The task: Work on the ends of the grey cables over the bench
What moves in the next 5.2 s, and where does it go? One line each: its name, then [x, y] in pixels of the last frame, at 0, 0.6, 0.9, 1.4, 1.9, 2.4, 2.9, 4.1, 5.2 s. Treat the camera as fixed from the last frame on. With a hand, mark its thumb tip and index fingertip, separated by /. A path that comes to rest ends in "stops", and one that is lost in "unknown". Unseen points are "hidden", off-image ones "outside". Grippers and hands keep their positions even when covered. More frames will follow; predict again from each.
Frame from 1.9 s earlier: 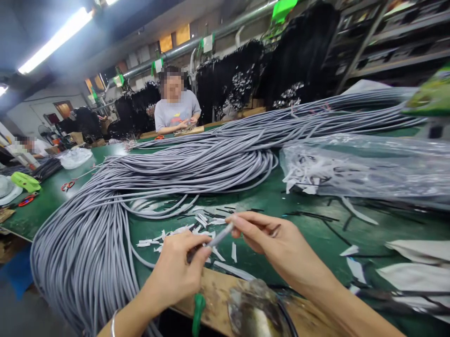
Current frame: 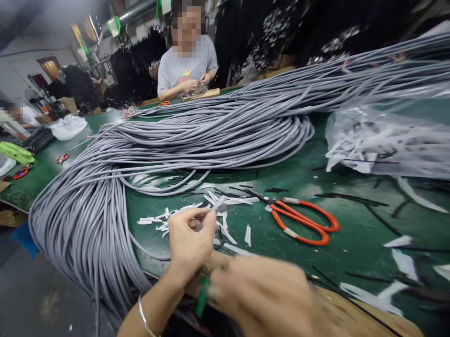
grey cable: [210, 214] [211, 230] [215, 235] [214, 240] [206, 230] [218, 226] [220, 228] [209, 230] [219, 235]
small dark blade tool: [274, 239] [272, 240] [272, 239] [267, 258] [282, 259] [304, 242] [278, 242] [270, 235] hidden
left hand: [215, 217]/[223, 221] [222, 223]/[226, 226] [224, 229]/[231, 231] [222, 234]/[232, 237] [212, 221]/[218, 215] [218, 227]/[224, 222] [221, 230]/[231, 225] [216, 221]/[228, 238] [217, 230]/[227, 255]
right hand: [225, 266]/[230, 291] [248, 221]/[242, 237] [243, 221]/[241, 242] [239, 236]/[234, 247] [248, 241]/[244, 251] [264, 220]/[258, 227] [253, 221]/[246, 228] [247, 217]/[245, 225] [221, 229]/[243, 260]

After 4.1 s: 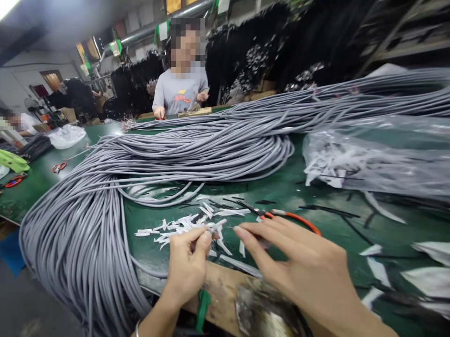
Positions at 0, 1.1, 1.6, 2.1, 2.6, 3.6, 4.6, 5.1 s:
grey cable: [207, 238] [217, 243] [215, 238] [220, 240] [204, 238] [221, 247] [222, 247] [225, 240]
left hand: [214, 229]/[225, 246] [215, 237]/[224, 262] [215, 232]/[211, 259] [216, 239]/[230, 253] [206, 232]/[219, 242] [221, 243]/[226, 264] [229, 234]/[217, 266] [231, 239]/[218, 259]
right hand: [243, 225]/[241, 233] [219, 236]/[240, 267] [217, 233]/[238, 263] [222, 231]/[237, 258] unknown

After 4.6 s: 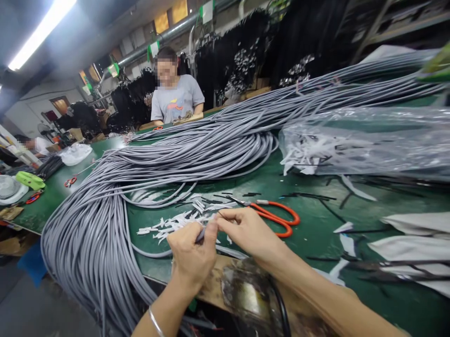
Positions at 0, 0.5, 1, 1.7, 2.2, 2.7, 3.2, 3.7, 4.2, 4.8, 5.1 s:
grey cable: [202, 233] [204, 227] [203, 233] [208, 229] [208, 239] [205, 241] [205, 228] [211, 234] [214, 230] [198, 222] [196, 220]
small dark blade tool: hidden hidden [243, 232] [239, 230] [248, 228] [233, 241] [236, 238] [242, 223] [243, 229] [235, 235] [235, 242]
left hand: [207, 222]/[200, 250] [205, 224]/[202, 245] [212, 229]/[215, 232] [208, 215]/[215, 252] [214, 226]/[215, 243] [211, 211]/[211, 238] [201, 228]/[203, 217] [215, 235]/[222, 242] [215, 232]/[230, 237] [198, 215]/[209, 229] [195, 214]/[208, 223]
right hand: [215, 219]/[228, 234] [218, 219]/[205, 216] [211, 229]/[217, 240] [212, 227]/[208, 219] [212, 216]/[211, 227] [198, 238]/[199, 255] [206, 231]/[215, 248] [207, 218]/[216, 233] [207, 217]/[234, 241] [204, 219]/[216, 241] [205, 227]/[223, 253]

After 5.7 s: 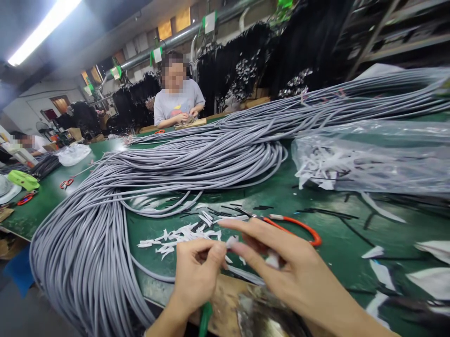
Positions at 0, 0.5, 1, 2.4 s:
grey cable: [224, 246] [229, 262] [214, 250] [203, 229]
left hand: [225, 239]/[235, 265] [225, 267]/[245, 269] [214, 248]/[223, 252] [209, 230]/[211, 230]
right hand: [237, 236]/[225, 235] [234, 250]/[252, 268] [214, 244]/[235, 270] [226, 241]/[227, 236]

